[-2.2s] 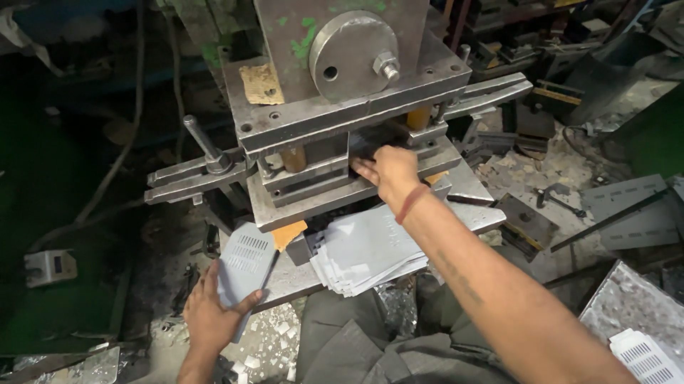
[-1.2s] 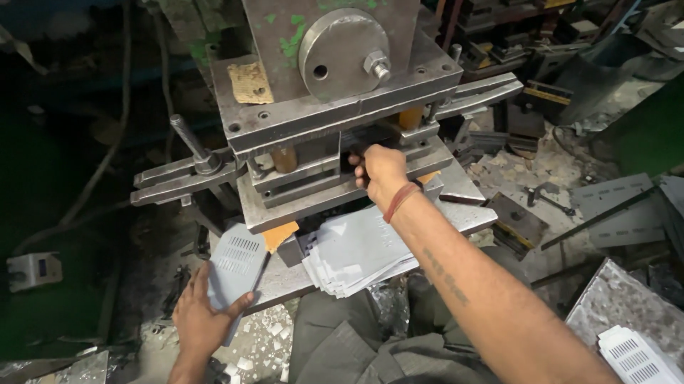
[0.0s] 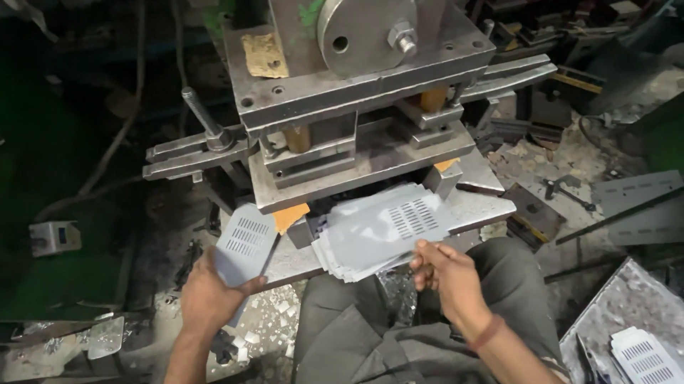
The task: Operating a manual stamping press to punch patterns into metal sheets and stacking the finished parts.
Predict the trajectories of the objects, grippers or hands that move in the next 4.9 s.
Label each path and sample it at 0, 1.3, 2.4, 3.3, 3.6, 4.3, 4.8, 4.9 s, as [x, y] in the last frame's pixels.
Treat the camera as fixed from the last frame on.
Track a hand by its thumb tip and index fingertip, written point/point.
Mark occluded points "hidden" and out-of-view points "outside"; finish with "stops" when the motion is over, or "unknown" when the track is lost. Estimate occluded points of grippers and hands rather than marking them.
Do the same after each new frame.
slotted grey metal sheet: [387, 226] [368, 229] [368, 229] [368, 229] [368, 229] hidden hidden hidden
slotted grey metal sheet: [242, 250] [376, 186] [377, 118] [374, 120] [374, 117] [385, 213] [368, 227] [368, 227]
slotted grey metal sheet: hidden [238, 248] [241, 247] [240, 247] [240, 246] [239, 250] [222, 265] [210, 271]
left hand: [263, 284]/[209, 253] [242, 266]/[201, 234] [252, 268]/[210, 244] [249, 267]/[207, 245] [250, 266]/[208, 244] [262, 285]/[201, 244] [236, 304]/[192, 258] [225, 316]/[182, 269]
right hand: [423, 245]/[416, 253] [411, 195]/[406, 197] [391, 135]/[378, 129] [382, 137]/[369, 135] [386, 136]/[371, 129] [423, 237]/[419, 243] [415, 248]/[418, 270] [409, 256]/[413, 276]

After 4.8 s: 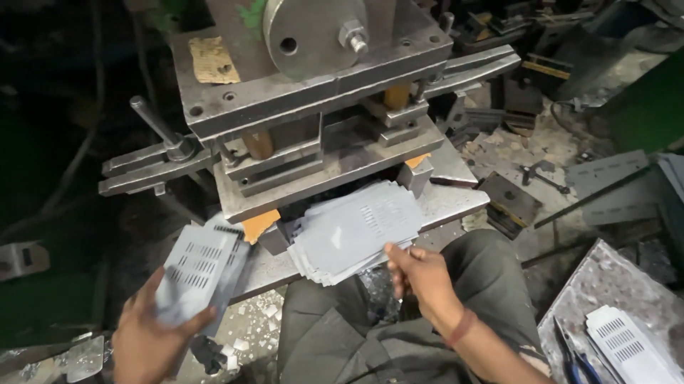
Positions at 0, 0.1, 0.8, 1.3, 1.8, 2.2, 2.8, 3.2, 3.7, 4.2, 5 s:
slotted grey metal sheet: [195, 277] [181, 285] [318, 264] [339, 149] [345, 114] [334, 122] [326, 147] [348, 229] [311, 232] stops
slotted grey metal sheet: [233, 267] [233, 267] [233, 267] [233, 267] [233, 267] [233, 267] [191, 265] [193, 268] [252, 290] [323, 186] [340, 111]
left hand: [213, 317]/[165, 272] [201, 330]/[154, 285] [314, 284]/[302, 234] [280, 305]/[262, 262] [289, 324]/[276, 288] [237, 297]/[216, 268] [223, 309]/[167, 251] [233, 305]/[173, 257] [292, 350]/[240, 281] [285, 318]/[236, 268] [289, 334]/[267, 292]
right hand: [390, 246]/[394, 267] [384, 254]/[390, 274] [366, 276]/[360, 280] [368, 150]/[360, 149] [356, 135]/[345, 129] [355, 134]/[341, 132] [355, 143]/[351, 153] [394, 241]/[386, 255] [301, 335]/[287, 316] [362, 197]/[354, 196] [355, 132]/[342, 127]

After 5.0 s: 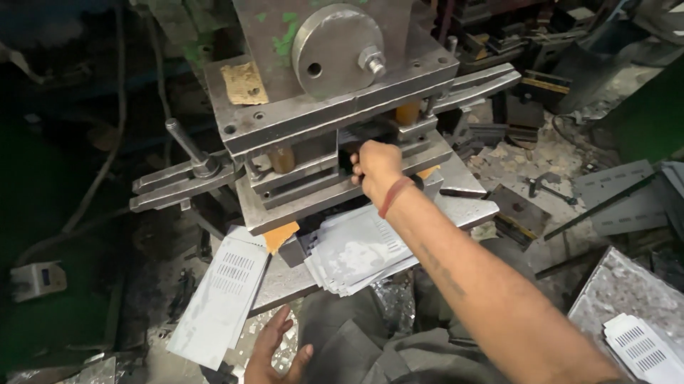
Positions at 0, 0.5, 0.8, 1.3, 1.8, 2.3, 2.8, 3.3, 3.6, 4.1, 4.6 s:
slotted grey metal sheet: [358, 137] [355, 141] [354, 141] [350, 146] [376, 238] [356, 245] [356, 245] [356, 245] [356, 245] [356, 245] hidden
slotted grey metal sheet: [219, 299] [219, 299] [219, 299] [226, 287] [190, 320] [354, 265] [359, 144] [358, 136] [354, 139] [351, 144] [365, 221]
left hand: [309, 354]/[286, 312] [319, 353]/[299, 308] [243, 325]/[232, 305] [238, 339]/[192, 285] [212, 379]/[159, 328] [356, 340]/[309, 261] [305, 345]/[280, 300] [307, 350]/[290, 312] [311, 349]/[292, 313] [253, 339]/[189, 288] [261, 339]/[192, 290]
right hand: [369, 155]/[357, 150] [361, 158]/[351, 155] [360, 159]/[351, 157] [365, 156]/[352, 154] [411, 257]/[405, 262] [380, 284]/[369, 277] [364, 160]/[359, 158] [374, 151]/[362, 146] [360, 153]/[350, 153] [366, 154]/[351, 151] [408, 239]/[395, 234]

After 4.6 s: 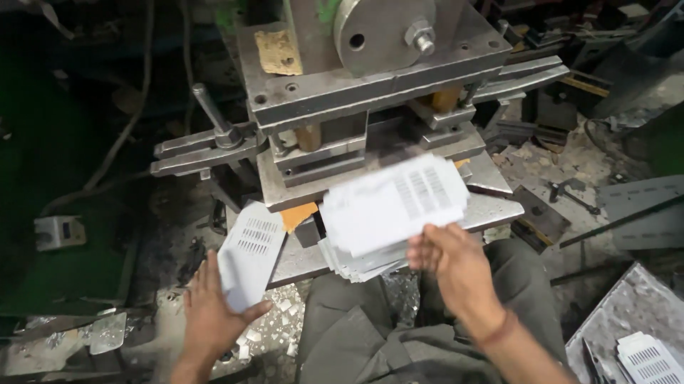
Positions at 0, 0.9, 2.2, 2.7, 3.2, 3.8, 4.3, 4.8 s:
slotted grey metal sheet: [393, 205] [383, 230] [383, 230] [383, 230] [383, 230] [383, 230] [383, 230] hidden
slotted grey metal sheet: [249, 256] [238, 268] [394, 165] [393, 123] [387, 118] [384, 121] [381, 125] [391, 226]
slotted grey metal sheet: hidden hidden [240, 257] [240, 257] [240, 257] [240, 257] [240, 252] [210, 280]
left hand: [272, 310]/[208, 255] [233, 303]/[164, 246] [341, 191]/[338, 183] [346, 250]/[351, 230] [338, 294]/[344, 274] [251, 283]/[245, 262] [247, 301]/[190, 243] [225, 350]/[200, 290]
right hand: [432, 227]/[419, 221] [393, 275]/[394, 293] [424, 182]/[418, 183] [393, 142]/[376, 137] [400, 136]/[393, 129] [393, 138]/[382, 132] [395, 135]/[383, 130] [427, 246]/[417, 252]

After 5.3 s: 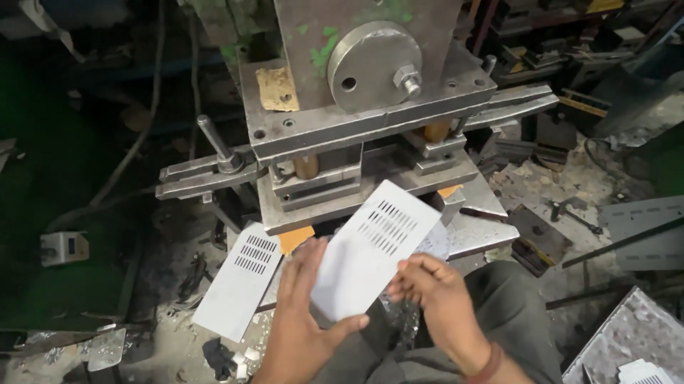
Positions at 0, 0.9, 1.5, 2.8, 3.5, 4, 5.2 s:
slotted grey metal sheet: [372, 252] [386, 142] [385, 145] [395, 238] [380, 248] stops
slotted grey metal sheet: [238, 282] [238, 282] [238, 282] [246, 269] [359, 264] [396, 150] [383, 146]
slotted grey metal sheet: hidden hidden hidden hidden [244, 274] [244, 274] [253, 261]
left hand: [369, 323]/[326, 242] [325, 344]/[307, 304] [270, 317]/[260, 283] [253, 318]/[201, 258] [356, 337]/[304, 260] [331, 346]/[321, 301] [270, 311]/[220, 252]
right hand: [405, 267]/[397, 270] [398, 161]/[387, 155] [390, 165]/[379, 161] [427, 262]/[415, 268] [387, 285]/[376, 273] [401, 167]/[400, 166] [391, 161]/[376, 157]

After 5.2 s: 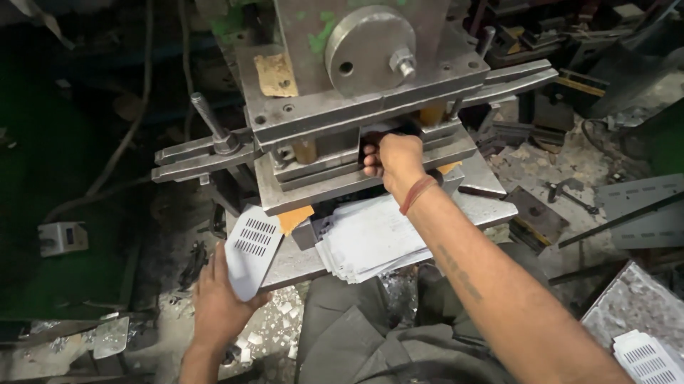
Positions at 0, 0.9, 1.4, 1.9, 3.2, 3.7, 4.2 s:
slotted grey metal sheet: [376, 132] [396, 226] [387, 232] stops
slotted grey metal sheet: [250, 253] [246, 259] [233, 274] [238, 270] [229, 278] stops
left hand: [269, 302]/[217, 245] [261, 303]/[205, 249] [209, 296]/[186, 256] [249, 339]/[204, 261] [237, 341]/[179, 290] [234, 345]/[176, 283] [197, 334]/[163, 261]
right hand: [385, 147]/[370, 143] [433, 247]/[420, 248] [410, 278]/[408, 293] [400, 298]/[402, 308] [394, 305]/[393, 313] stops

